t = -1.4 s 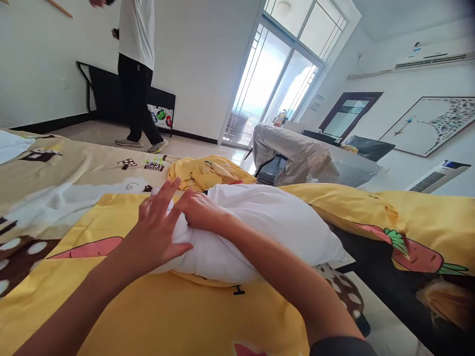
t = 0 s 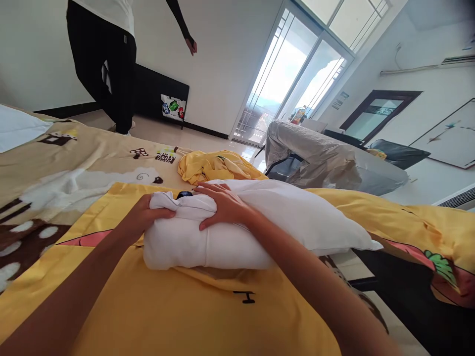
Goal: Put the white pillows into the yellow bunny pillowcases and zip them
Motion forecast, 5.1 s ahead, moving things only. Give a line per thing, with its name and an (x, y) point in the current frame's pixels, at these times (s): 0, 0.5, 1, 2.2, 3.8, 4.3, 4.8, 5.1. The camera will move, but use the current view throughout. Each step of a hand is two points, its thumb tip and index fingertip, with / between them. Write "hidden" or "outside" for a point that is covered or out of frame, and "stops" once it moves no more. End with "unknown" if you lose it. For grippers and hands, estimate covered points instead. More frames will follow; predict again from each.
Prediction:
white pillow: (256, 224) (256, 233) (257, 234) (320, 186) (329, 195) (288, 224) (261, 222) (262, 222)
yellow bunny pillowcase: (182, 297) (182, 297) (182, 297) (182, 297) (193, 258) (186, 248) (126, 247) (123, 257)
left hand: (178, 213)/(176, 207) (177, 217)/(179, 203) (183, 232)/(182, 228) (212, 278)/(217, 262) (174, 230)/(186, 227) (182, 217)/(191, 219) (176, 214)/(190, 217) (173, 211)/(184, 210)
right hand: (198, 231)/(192, 194) (193, 233)/(209, 229) (199, 233)/(195, 189) (326, 171)/(325, 164) (336, 167)/(332, 160) (276, 193)/(274, 193) (202, 248)/(202, 241) (187, 232)/(185, 225)

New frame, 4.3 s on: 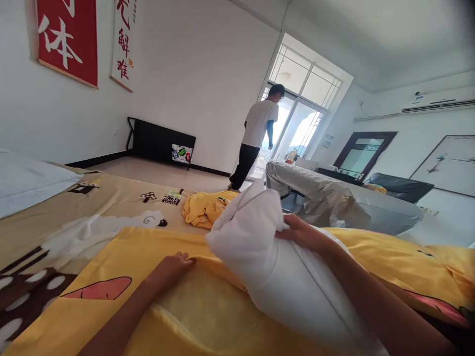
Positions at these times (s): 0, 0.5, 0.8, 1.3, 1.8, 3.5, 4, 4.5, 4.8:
white pillow: (286, 272) (262, 270) (263, 269) (276, 296) (287, 305) (301, 315) (311, 318) (308, 314) (305, 312)
yellow bunny pillowcase: (186, 302) (127, 296) (122, 307) (118, 319) (133, 338) hidden hidden outside outside
left hand: (184, 264)/(193, 266) (178, 260)/(192, 263) (176, 257)/(186, 255) (185, 253)/(186, 253) (182, 262)/(186, 264) unknown
right hand: (271, 238)/(270, 238) (202, 301)/(203, 293) (188, 282)/(187, 273) (188, 291)/(183, 284) (195, 277)/(196, 272) (215, 299)/(201, 280) (201, 335)/(182, 298) (197, 346)/(189, 336) outside/(241, 329)

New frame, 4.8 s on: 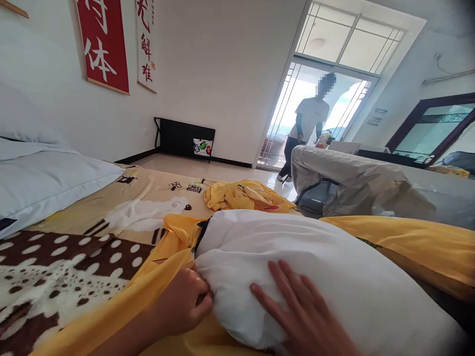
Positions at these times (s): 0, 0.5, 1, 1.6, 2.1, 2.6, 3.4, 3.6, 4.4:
white pillow: (319, 282) (321, 259) (317, 272) (324, 280) (316, 279) (308, 278) (325, 285) (304, 276) (248, 246)
yellow bunny pillowcase: (163, 292) (203, 302) (196, 286) (201, 304) (191, 291) (189, 300) (219, 275) (205, 277) (194, 272)
left hand: (209, 296)/(196, 311) (256, 260)/(241, 275) (253, 290)/(247, 294) (222, 292)/(230, 282) (248, 272)/(252, 275) (123, 280)/(117, 272) (175, 214)/(170, 213) (164, 230)/(161, 227) (151, 239)/(152, 238)
right hand: (277, 315)/(254, 289) (256, 265)/(245, 269) (238, 299)/(240, 303) (248, 276)/(243, 284) unknown

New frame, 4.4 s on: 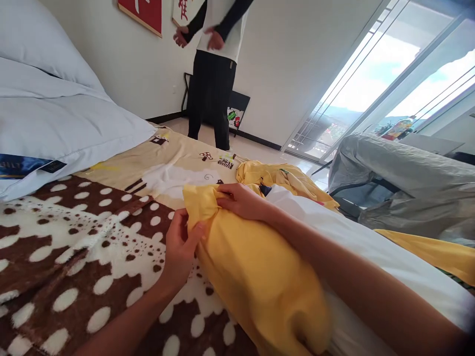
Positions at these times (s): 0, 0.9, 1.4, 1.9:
white pillow: (356, 272) (366, 281) (380, 290) (376, 295)
yellow bunny pillowcase: (256, 272) (246, 274) (248, 275) (244, 280)
left hand: (204, 219)/(201, 216) (195, 228)/(189, 229) (199, 224)/(195, 219) (192, 214)/(196, 213)
right hand: (218, 202)/(224, 206) (206, 211)/(208, 220) (219, 246)/(220, 256) (217, 245)/(224, 258)

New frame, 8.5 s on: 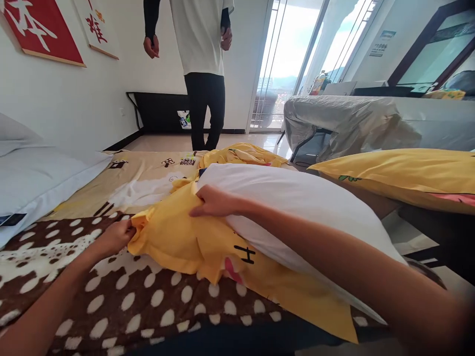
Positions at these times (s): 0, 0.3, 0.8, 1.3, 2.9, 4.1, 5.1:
white pillow: (293, 222) (303, 224) (296, 224) (286, 215) (310, 226) (306, 229) (280, 223)
yellow bunny pillowcase: (208, 242) (216, 224) (190, 232) (203, 235) (212, 211) (203, 229) (181, 250)
left hand: (138, 229)/(140, 230) (131, 233)/(131, 230) (118, 213)/(124, 202) (133, 224)/(133, 219) unknown
right hand: (193, 217)/(204, 213) (231, 188)/(246, 185) (240, 242)/(237, 242) (247, 234)/(260, 234) (223, 190)/(220, 193) (204, 231)/(208, 237) (202, 214)/(200, 208)

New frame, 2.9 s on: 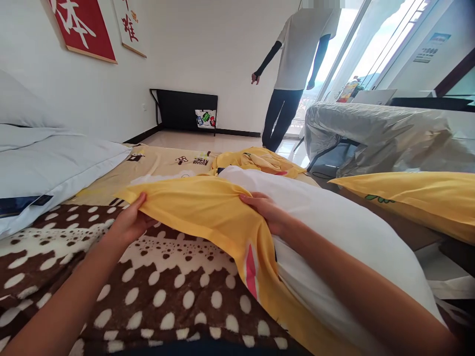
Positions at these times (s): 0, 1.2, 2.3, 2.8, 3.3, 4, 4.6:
white pillow: (334, 252) (327, 253) (298, 243) (293, 244) (302, 237) (348, 257) (339, 252)
yellow bunny pillowcase: (223, 218) (211, 235) (188, 256) (182, 251) (178, 248) (190, 265) (182, 253)
right hand: (236, 197)/(233, 200) (213, 238)/(216, 244) (213, 220)/(211, 213) (235, 182)/(232, 165) (242, 163)/(242, 157) (229, 215)/(203, 186) (209, 204)/(218, 165)

